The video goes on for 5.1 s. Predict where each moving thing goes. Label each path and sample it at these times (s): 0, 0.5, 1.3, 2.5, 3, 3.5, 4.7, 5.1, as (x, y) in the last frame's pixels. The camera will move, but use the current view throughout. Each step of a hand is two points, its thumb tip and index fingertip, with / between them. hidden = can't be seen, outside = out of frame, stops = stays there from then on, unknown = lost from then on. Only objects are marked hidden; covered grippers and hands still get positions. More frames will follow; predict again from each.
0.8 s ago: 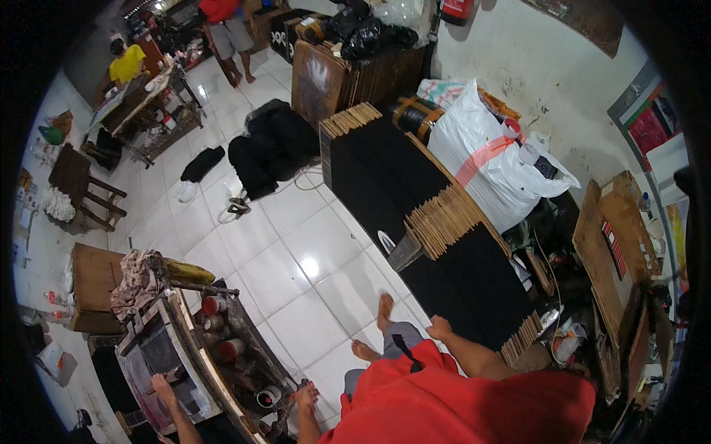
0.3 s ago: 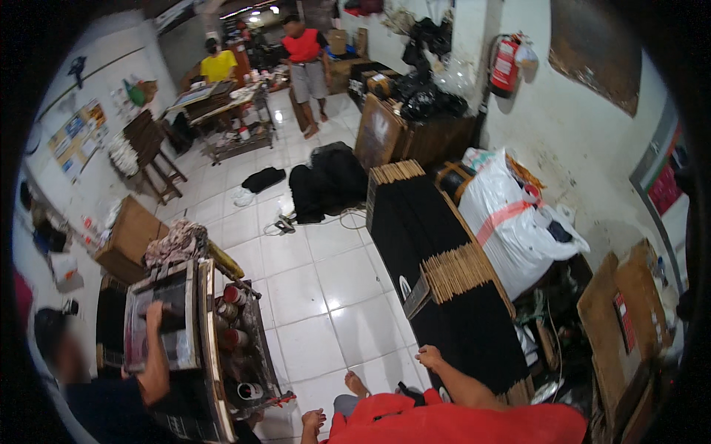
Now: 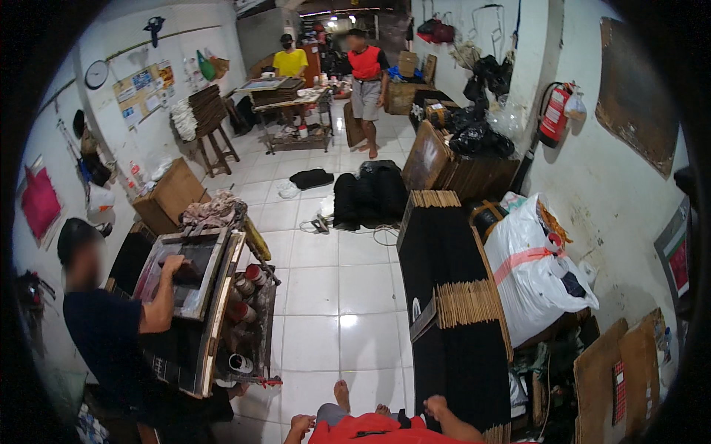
board with black printed fabric: (180, 333) (180, 333) (168, 298) (337, 259) (385, 287) (344, 381) (419, 356) (425, 356)
left hand: (314, 417)/(313, 420) (272, 427)/(272, 430) (186, 396)/(188, 399) (217, 225)/(200, 212) (291, 217)/(281, 225) (372, 385)/(359, 364) outside/(309, 436) (325, 438)/(318, 432)
right hand: (425, 406)/(426, 408) (414, 405)/(416, 408) (240, 356)/(243, 353) (399, 388)/(396, 357) (392, 431)/(394, 421) (399, 425)/(412, 409) (420, 398)/(422, 399) (427, 397)/(428, 396)

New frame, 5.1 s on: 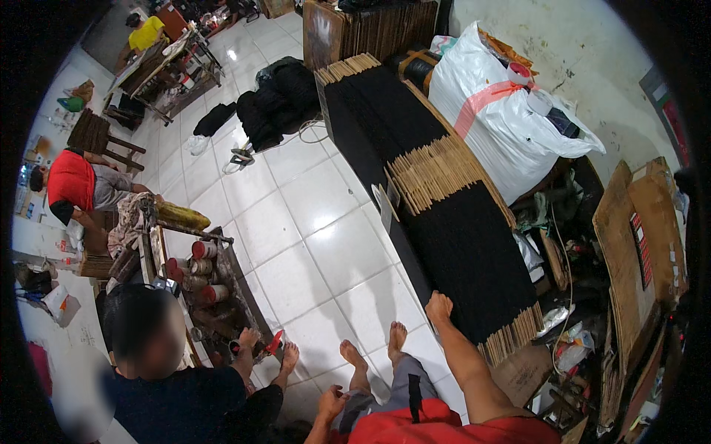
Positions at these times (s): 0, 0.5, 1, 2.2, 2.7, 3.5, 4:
board with black printed fabric: (410, 258) (416, 253) (417, 254) (417, 260) (418, 256) (420, 259) (427, 276)
left hand: (349, 395)/(340, 389) (348, 401)/(339, 396) (347, 399)/(338, 395) (339, 401)/(331, 397) (341, 401)/(332, 396) (334, 398)/(326, 393) (315, 393)/(308, 386)
right hand: (434, 300)/(435, 299) (442, 291)/(444, 290) (443, 292)/(445, 290) (447, 300)/(449, 295) (451, 299)/(454, 294) (450, 306)/(455, 298) (419, 359)/(426, 351)

